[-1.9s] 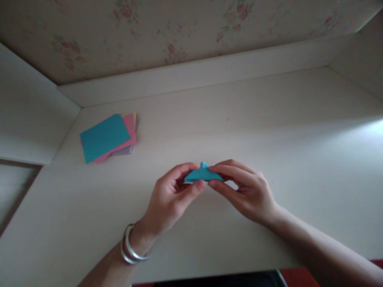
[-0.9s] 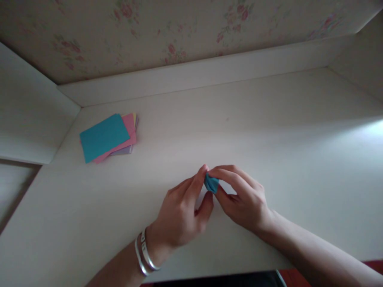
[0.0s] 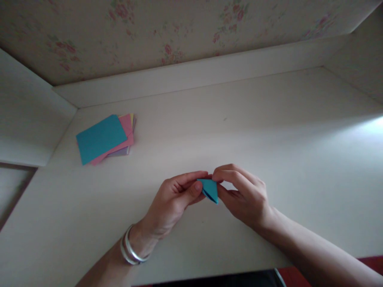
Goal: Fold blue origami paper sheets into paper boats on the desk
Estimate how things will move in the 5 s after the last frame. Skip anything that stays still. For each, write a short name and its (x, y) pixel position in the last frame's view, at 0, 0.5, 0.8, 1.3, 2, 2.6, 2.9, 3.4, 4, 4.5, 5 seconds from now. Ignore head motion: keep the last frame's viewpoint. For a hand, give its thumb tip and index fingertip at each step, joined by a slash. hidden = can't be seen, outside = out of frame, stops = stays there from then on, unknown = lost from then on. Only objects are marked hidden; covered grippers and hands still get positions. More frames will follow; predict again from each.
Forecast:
blue origami paper boat: (209, 189) (204, 184) (198, 179) (200, 180) (201, 176) (202, 176) (200, 173) (201, 169) (204, 177) stops
left hand: (205, 183)/(208, 174) (204, 181)/(203, 175) (199, 175)/(194, 170) (203, 179)/(204, 176) (199, 176)/(204, 170) (209, 182)/(211, 171) (207, 180)/(209, 171) (192, 168)/(199, 168) (198, 183)/(204, 175) (202, 185)/(207, 179) (202, 183)/(207, 180)
right hand: (214, 179)/(215, 183) (209, 180)/(209, 175) (204, 180)/(201, 176) (202, 179)/(201, 183) (209, 175)/(200, 173) (206, 172)/(202, 174) (207, 173)/(200, 164) (207, 176)/(202, 164) (205, 184)/(198, 173) (208, 186)/(200, 180) (207, 182)/(204, 179)

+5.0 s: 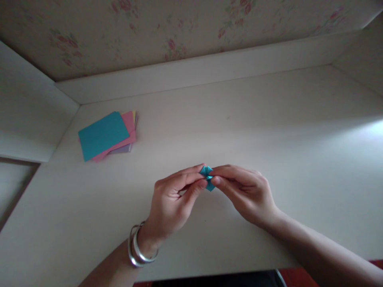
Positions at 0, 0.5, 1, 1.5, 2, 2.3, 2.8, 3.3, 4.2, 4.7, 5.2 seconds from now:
blue origami paper boat: (208, 178) (208, 178) (207, 180) (200, 187) (205, 178) (204, 181) (207, 182) (207, 177) (209, 181) (208, 179) (207, 169)
left hand: (205, 183)/(210, 179) (205, 176)/(198, 161) (206, 175)/(206, 172) (200, 174)/(203, 174) (208, 184)/(211, 180) (206, 182)/(207, 175) (204, 182)/(211, 178) (208, 183)/(210, 175) (209, 188)/(211, 178) (204, 185)/(212, 181) (205, 183)/(206, 169)
right hand: (211, 181)/(208, 178) (211, 174)/(210, 174) (207, 175)/(206, 169) (208, 190)/(200, 185) (209, 181)/(206, 183) (209, 183)/(200, 180) (212, 181)/(204, 181) (209, 181)/(204, 174) (214, 183)/(208, 181) (213, 181)/(207, 186) (215, 179)/(208, 165)

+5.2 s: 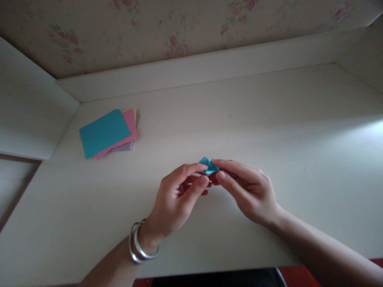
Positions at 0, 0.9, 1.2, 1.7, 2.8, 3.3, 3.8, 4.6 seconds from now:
blue origami paper boat: (209, 167) (208, 175) (207, 174) (207, 178) (206, 163) (205, 164) stops
left hand: (207, 180)/(208, 167) (202, 175)/(206, 177) (201, 174)/(205, 176) (203, 178)/(207, 178) (190, 164)/(187, 162) (196, 166)/(194, 162) (202, 169)/(200, 158) (200, 167)/(202, 171)
right hand: (217, 177)/(209, 163) (213, 176)/(207, 175) (215, 172)/(210, 177) (213, 176)/(208, 179) (225, 163)/(220, 162) (222, 165)/(217, 161) (219, 167)/(213, 157) (214, 171)/(212, 164)

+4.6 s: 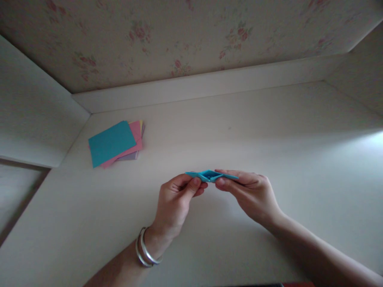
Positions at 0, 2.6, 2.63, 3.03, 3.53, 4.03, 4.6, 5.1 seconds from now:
blue origami paper boat: (209, 175) hidden hidden (297, 119) (259, 140) (221, 179) (215, 177) (213, 178)
left hand: (202, 178)/(204, 181) (206, 180)/(207, 180) (206, 180)/(207, 180) (207, 181)/(208, 181) (207, 182)/(208, 181) (217, 187)/(214, 173) (209, 182)/(211, 182) (205, 183)/(200, 171)

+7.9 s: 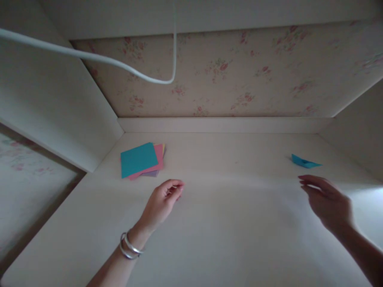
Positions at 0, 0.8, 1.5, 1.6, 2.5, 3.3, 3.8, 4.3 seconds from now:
blue square paper sheet: (139, 159) (134, 161) (139, 154) (159, 158) (216, 195) (219, 199) (223, 200) (222, 204)
left hand: (182, 186)/(183, 186) (125, 168)/(120, 168) (120, 158)/(121, 157) (140, 162)/(139, 161) (201, 192)/(196, 183) (197, 196)/(205, 193) (200, 203)/(203, 200) (204, 213)/(206, 205)
right hand: (304, 185)/(299, 180) (271, 200)/(266, 193) (269, 198)/(265, 192) (266, 194)/(263, 188) (242, 196)/(233, 193) (244, 204)/(235, 197) (248, 208)/(240, 201) (247, 209)/(240, 200)

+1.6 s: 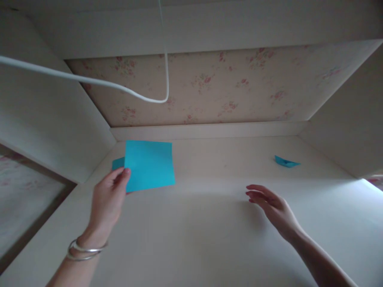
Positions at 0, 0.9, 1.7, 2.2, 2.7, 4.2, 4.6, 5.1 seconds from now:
blue square paper sheet: (150, 165) (206, 198) (209, 202) (212, 202) (212, 207) (204, 198) (202, 206) (207, 208)
left hand: (131, 170)/(130, 169) (191, 196)/(187, 188) (187, 200)/(195, 197) (189, 207)/(193, 203) (193, 216)/(196, 208) (189, 204)/(187, 194) (194, 207)/(191, 194) (194, 209)/(198, 199)
right hand: (250, 194)/(248, 189) (230, 197)/(221, 195) (231, 205)/(224, 199) (234, 208)/(228, 202) (234, 210)/(227, 201) (222, 189)/(225, 182) (216, 192)/(218, 189) (218, 190)/(218, 189)

